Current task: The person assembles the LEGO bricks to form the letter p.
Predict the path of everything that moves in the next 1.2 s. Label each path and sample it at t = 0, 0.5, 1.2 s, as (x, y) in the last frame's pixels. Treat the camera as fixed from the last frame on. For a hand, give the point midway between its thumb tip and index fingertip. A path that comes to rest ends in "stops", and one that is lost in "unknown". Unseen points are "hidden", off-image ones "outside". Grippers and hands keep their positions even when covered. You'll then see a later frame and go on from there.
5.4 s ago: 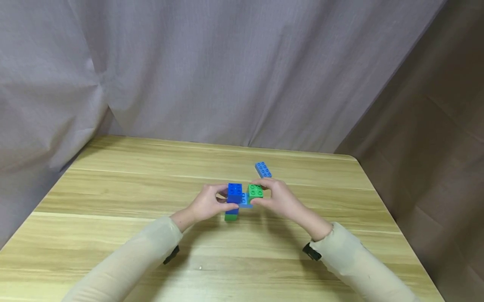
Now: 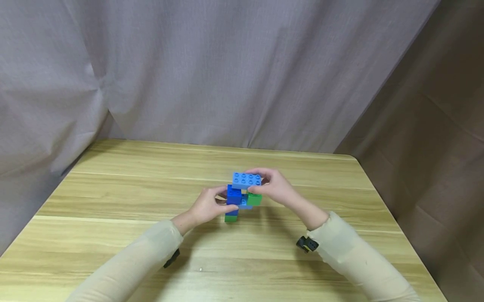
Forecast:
right hand: (254, 181) (250, 186) (244, 184)

